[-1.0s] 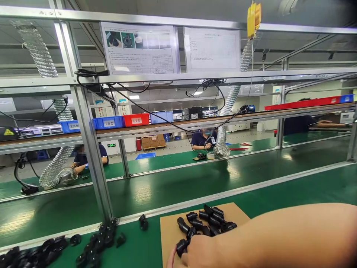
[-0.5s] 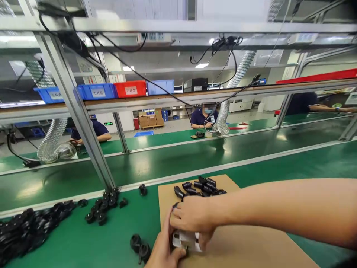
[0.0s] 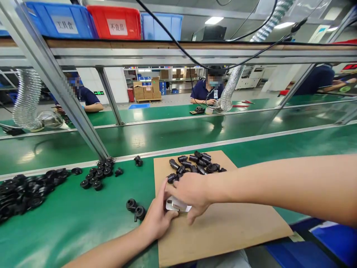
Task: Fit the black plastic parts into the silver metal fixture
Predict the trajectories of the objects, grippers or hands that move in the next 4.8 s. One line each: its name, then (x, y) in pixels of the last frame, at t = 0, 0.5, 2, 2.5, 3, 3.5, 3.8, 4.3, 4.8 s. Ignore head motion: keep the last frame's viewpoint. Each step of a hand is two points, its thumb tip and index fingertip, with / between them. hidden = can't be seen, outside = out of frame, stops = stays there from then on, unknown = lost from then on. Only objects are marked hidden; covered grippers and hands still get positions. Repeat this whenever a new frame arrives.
silver slotted metal fixture: (177, 205) (178, 208) (180, 205) (184, 214) (182, 213) (177, 206) (172, 206) (176, 207) (179, 206)
silver metal pressing plate: (180, 203) (184, 208) (179, 198) (180, 204) (182, 210) (201, 205) stops
black plastic elbow assembly: hidden hidden hidden hidden hidden (173, 203) (172, 204) (178, 185) (173, 175)
left hand: (175, 211)/(166, 177) (175, 212)/(167, 178) (186, 223)/(165, 178) (187, 223)/(171, 176) (186, 223)/(172, 177) (185, 220)/(168, 180) (182, 222)/(167, 181) (179, 214)/(168, 185) (180, 222)/(181, 196)
right hand: (185, 208)/(175, 196) (183, 204)/(174, 197) (184, 200)/(174, 202) (181, 204)/(179, 206) (190, 204)/(178, 204) (209, 211)/(195, 202) (177, 202)/(175, 203) (184, 179)/(179, 178) (175, 168)/(172, 167)

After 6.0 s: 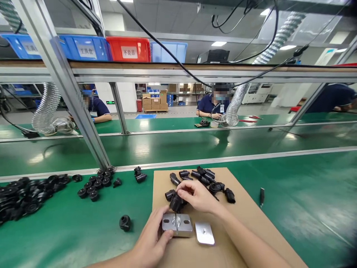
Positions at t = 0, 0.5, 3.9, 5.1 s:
black plastic elbow assembly: (177, 203) (177, 216) hidden hidden
right hand: (177, 192)/(177, 195) (179, 207)/(176, 211) (171, 219)/(175, 220) (178, 243)/(179, 221)

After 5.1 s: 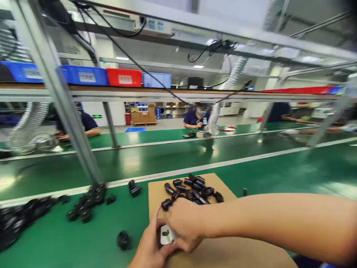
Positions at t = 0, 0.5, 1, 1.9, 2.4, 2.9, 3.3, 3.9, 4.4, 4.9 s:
silver slotted metal fixture: (167, 235) (165, 236) (160, 237) (174, 239) (173, 242) (173, 243) (167, 236) (164, 234) (171, 235) (171, 236)
silver metal pressing plate: hidden hidden hidden (174, 233) (174, 238) (175, 238) (174, 235) (188, 238) (200, 240) (200, 240)
black plastic elbow assembly: hidden hidden hidden hidden hidden hidden hidden (170, 230) (175, 196) hidden
left hand: (177, 246)/(159, 205) (171, 257)/(160, 204) (168, 255)/(164, 205) (166, 248)/(165, 205) (167, 246)/(166, 207) (169, 247)/(166, 207) (167, 250)/(167, 212) (166, 247)/(165, 213) (169, 250)/(167, 215) (170, 252)/(168, 219)

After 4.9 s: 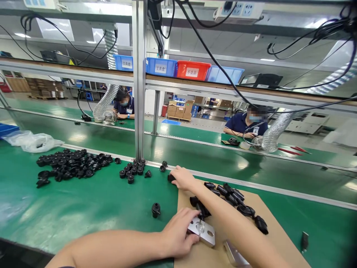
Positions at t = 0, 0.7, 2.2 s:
silver metal pressing plate: (237, 255) (237, 255) (237, 245)
black plastic elbow assembly: (171, 178) (173, 194) (204, 227)
left hand: (197, 244)/(201, 215) (195, 242)/(200, 215) (199, 236)/(201, 214)
right hand: (175, 183)/(173, 178) (176, 186)/(172, 190) (228, 250)/(222, 226)

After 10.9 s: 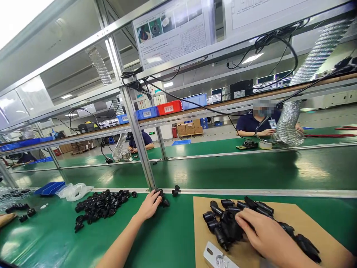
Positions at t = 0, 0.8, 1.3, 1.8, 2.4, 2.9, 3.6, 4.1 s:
round black plastic cap: hidden hidden (172, 208) (177, 209) (180, 204) (178, 203) (180, 206) (180, 205)
small black plastic connector: hidden (174, 200) (193, 206) (192, 195) (187, 198) (183, 201) stops
left hand: (160, 196)/(160, 191) (169, 205)/(172, 196) (168, 212)/(175, 199) (183, 210)/(183, 205) (183, 207)/(182, 195) (182, 207)/(182, 195) (184, 210)/(184, 200) (184, 210)/(184, 199)
right hand: (239, 217)/(238, 225) (182, 205)/(174, 199) (196, 215)/(191, 207) (190, 201)/(190, 194) (187, 203)/(185, 196) (186, 205)/(180, 199) (189, 206)/(185, 204) (190, 210)/(182, 199)

